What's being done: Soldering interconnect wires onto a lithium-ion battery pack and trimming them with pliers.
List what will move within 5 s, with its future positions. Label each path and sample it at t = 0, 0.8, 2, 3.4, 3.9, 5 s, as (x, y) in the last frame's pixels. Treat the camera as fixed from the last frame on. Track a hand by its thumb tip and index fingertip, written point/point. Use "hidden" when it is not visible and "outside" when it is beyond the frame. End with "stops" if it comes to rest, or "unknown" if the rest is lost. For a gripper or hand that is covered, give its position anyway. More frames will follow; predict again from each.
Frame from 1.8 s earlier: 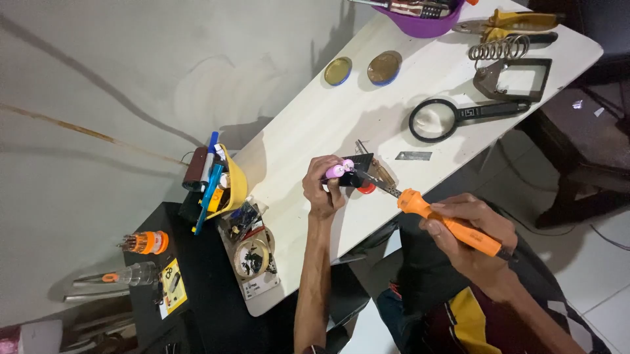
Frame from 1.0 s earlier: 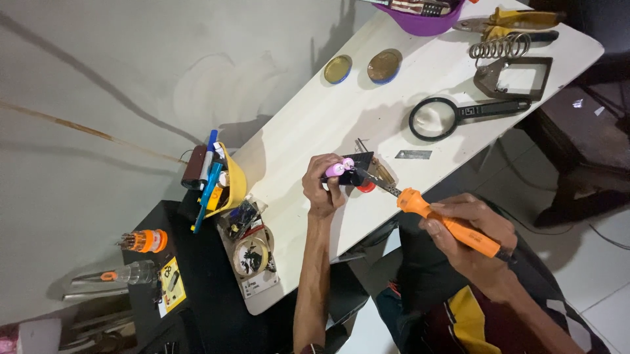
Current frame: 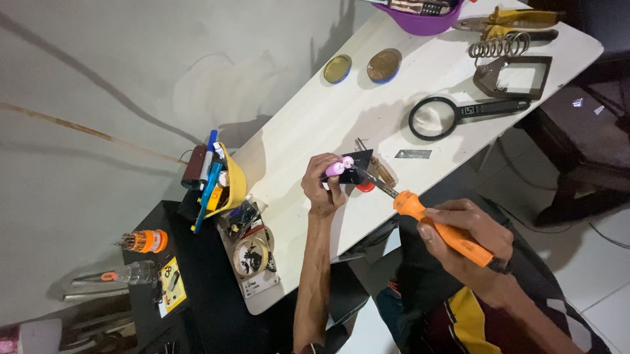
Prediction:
orange soldering iron: (429, 217) (449, 205) (426, 228) (427, 221) stops
left hand: (336, 181)/(334, 162) (344, 172)/(340, 147) (352, 178)/(335, 167) (359, 175)/(344, 158) stops
right hand: (423, 227)/(432, 208) (445, 219)/(439, 227) (421, 236)/(424, 221) (423, 228)/(424, 219) stops

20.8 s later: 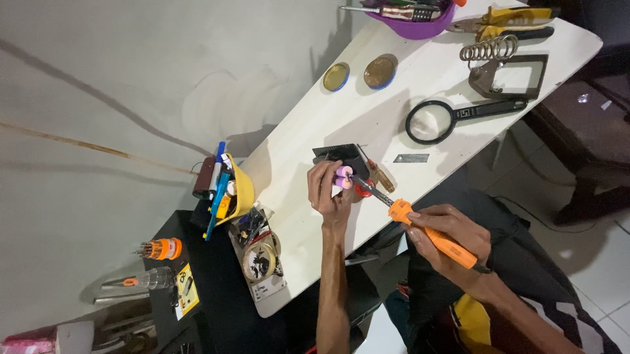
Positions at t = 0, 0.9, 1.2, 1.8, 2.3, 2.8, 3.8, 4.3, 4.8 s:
orange soldering iron: (415, 222) (416, 223) (415, 223) (419, 222) (419, 220) (420, 222) (418, 224) (417, 222) (576, 132)
right hand: (410, 225)/(411, 214) (411, 226)/(412, 215) (409, 227)/(412, 217) (414, 219)/(414, 211) (409, 222)/(412, 211) (414, 223)/(414, 213) (414, 225)/(413, 214) (412, 220)/(412, 210) (597, 125)/(594, 126)

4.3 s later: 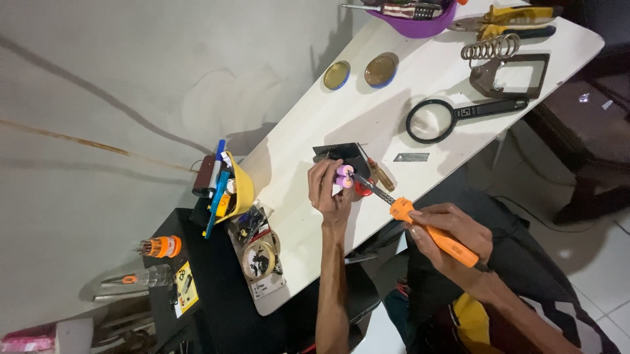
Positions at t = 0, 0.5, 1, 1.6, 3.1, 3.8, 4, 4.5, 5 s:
orange soldering iron: (417, 220) (577, 130) (586, 55) (535, 53) (546, 47) stops
small metal cutter blade: (411, 156) (411, 156) (411, 156) (411, 156) (423, 175) (385, 195) (377, 188) stops
left hand: (349, 174)/(340, 163) (346, 175)/(348, 162) (354, 169)/(350, 163) (349, 174)/(350, 168) (341, 181)/(333, 167) (358, 183)/(348, 167) (359, 184)/(350, 168) (364, 187)/(351, 167) (366, 188)/(353, 169)
right hand: (412, 218)/(412, 208) (598, 124)/(595, 125) (584, 40)/(598, 43) (531, 54)/(530, 48) (433, 195)/(421, 182) (390, 205)/(385, 193) (383, 197)/(381, 186) (380, 198)/(385, 188) (383, 196)/(387, 190)

